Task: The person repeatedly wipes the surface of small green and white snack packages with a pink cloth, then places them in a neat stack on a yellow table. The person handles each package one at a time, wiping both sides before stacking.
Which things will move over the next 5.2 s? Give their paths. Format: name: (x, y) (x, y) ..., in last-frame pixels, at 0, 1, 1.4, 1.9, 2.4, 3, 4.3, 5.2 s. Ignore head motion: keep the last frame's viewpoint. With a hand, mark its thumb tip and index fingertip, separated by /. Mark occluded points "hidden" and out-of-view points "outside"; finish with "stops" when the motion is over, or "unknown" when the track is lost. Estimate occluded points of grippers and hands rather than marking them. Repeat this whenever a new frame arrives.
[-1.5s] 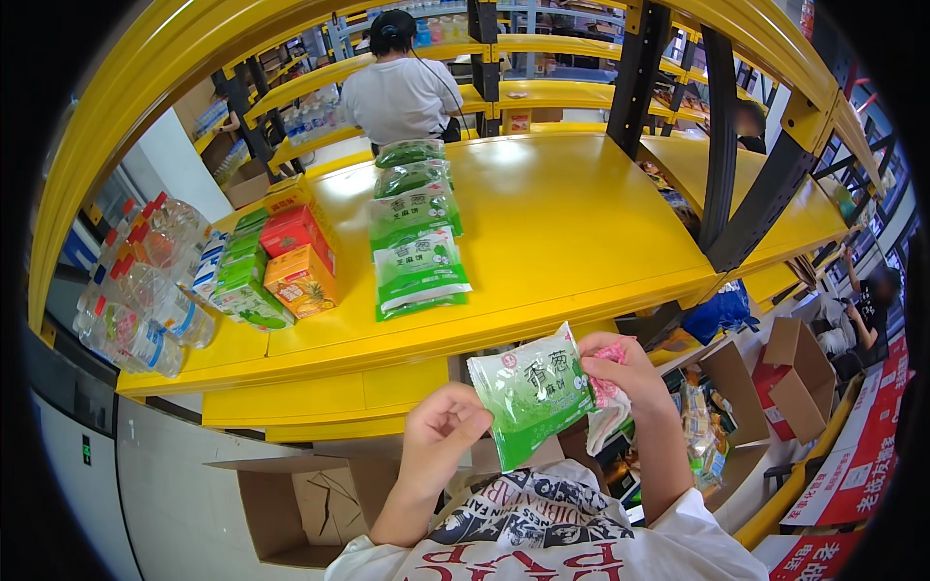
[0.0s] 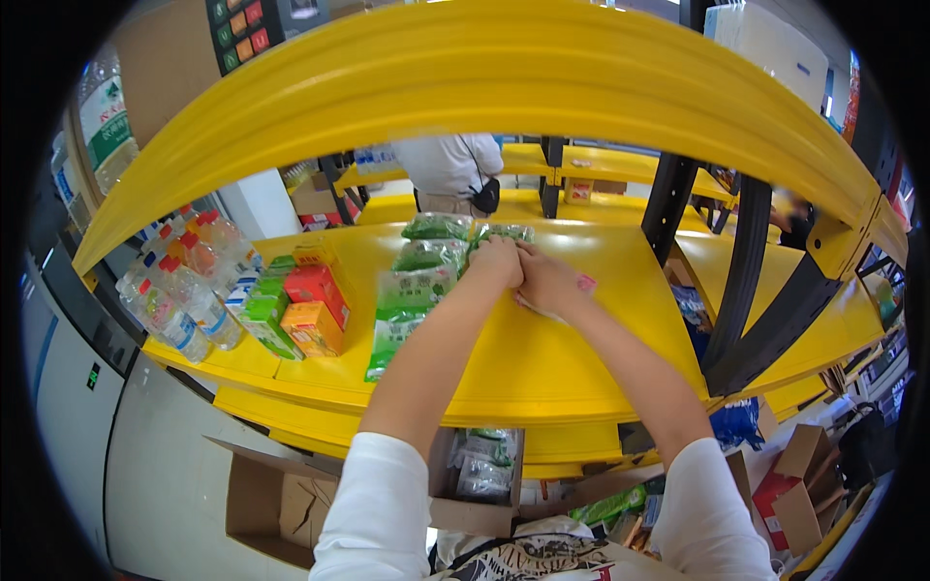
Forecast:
green and white snack package: hidden hidden hidden (481, 477) (483, 473) (483, 489) (461, 462) (466, 472)
pink and white cloth: (564, 296) (505, 431) (514, 430) (590, 454) (593, 450) (517, 452) (511, 504) (490, 468)
left hand: (509, 276)/(499, 248) (483, 472)/(479, 456) (477, 475)/(480, 463) (456, 489)/(456, 450) (442, 445)/(495, 427) (471, 460)/(495, 435) (439, 470)/(451, 418) (450, 446)/(491, 419)
right hand: (513, 289)/(510, 248) (487, 461)/(488, 456) (504, 461)/(502, 455) (524, 477)/(507, 456) (575, 466)/(585, 429) (492, 492)/(482, 471) (489, 498)/(500, 466) (476, 465)/(473, 453)

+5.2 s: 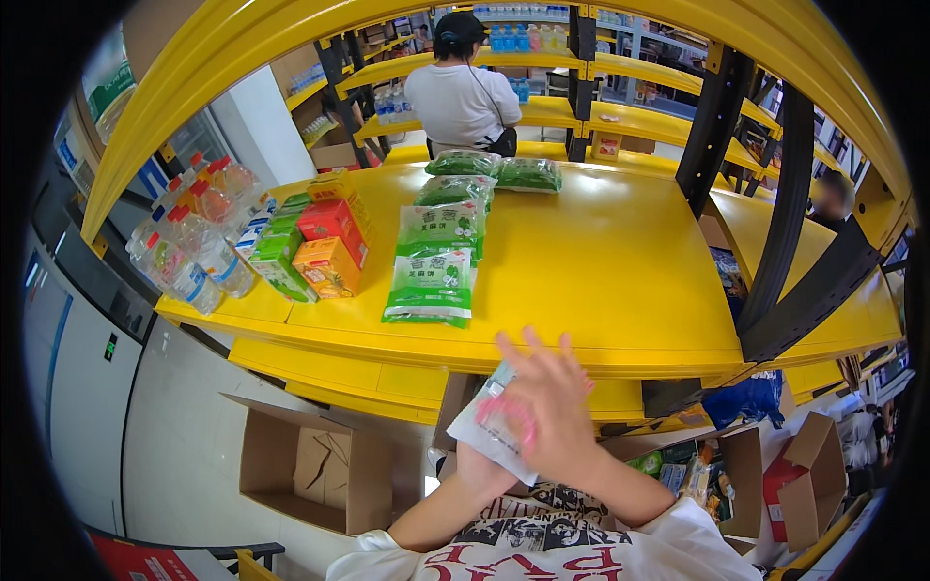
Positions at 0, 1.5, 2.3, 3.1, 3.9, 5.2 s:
green and white snack package: (490, 424) (521, 400) (538, 396) (549, 390) (548, 399) (530, 152)
pink and white cloth: (517, 421) (598, 431) (621, 423) (624, 424) (625, 424) (573, 179)
left hand: (474, 393)/(521, 365) (466, 414)/(449, 403) (481, 413)/(468, 394) (490, 396)/(489, 398) (488, 413)/(489, 417) (492, 147)/(494, 147)
right hand: (502, 417)/(500, 403) (579, 405)/(589, 392) (603, 406)/(603, 398) (604, 393)/(607, 394) (605, 389)/(604, 389) (560, 161)/(569, 165)

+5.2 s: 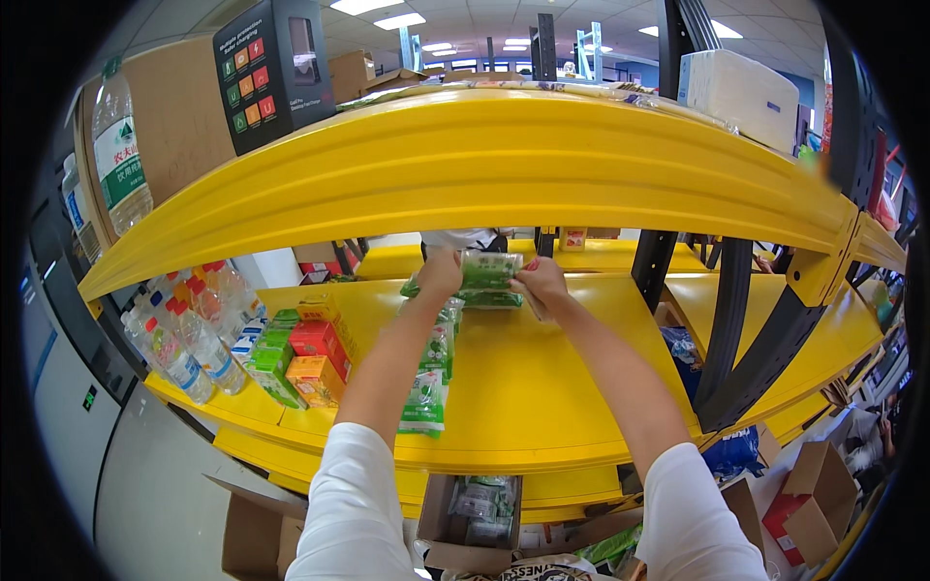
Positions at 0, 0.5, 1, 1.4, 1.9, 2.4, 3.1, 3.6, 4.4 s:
green and white snack package: (490, 270) (478, 295) stops
green and white snack package: hidden hidden hidden (470, 485) (469, 517) (463, 516) (459, 515) (473, 503) (448, 518)
pink and white cloth: (530, 290) (513, 386) (522, 443) (529, 488) (537, 538) (505, 504) (503, 479) (511, 473) (506, 508)
left hand: (456, 266)/(458, 266) (482, 390)/(485, 383) (466, 487)/(465, 487) (456, 473)/(467, 477) (458, 519)/(467, 500) (434, 504)/(459, 482) (429, 499)/(459, 472) (431, 494)/(462, 466) (390, 493)/(458, 461)
right hand: (518, 275)/(527, 277) (506, 390)/(508, 377) (478, 470)/(479, 462) (472, 461)/(472, 451) (512, 531)/(505, 505) (487, 547)/(467, 529) (484, 526)/(460, 499) (499, 504)/(481, 473) (498, 556)/(476, 542)

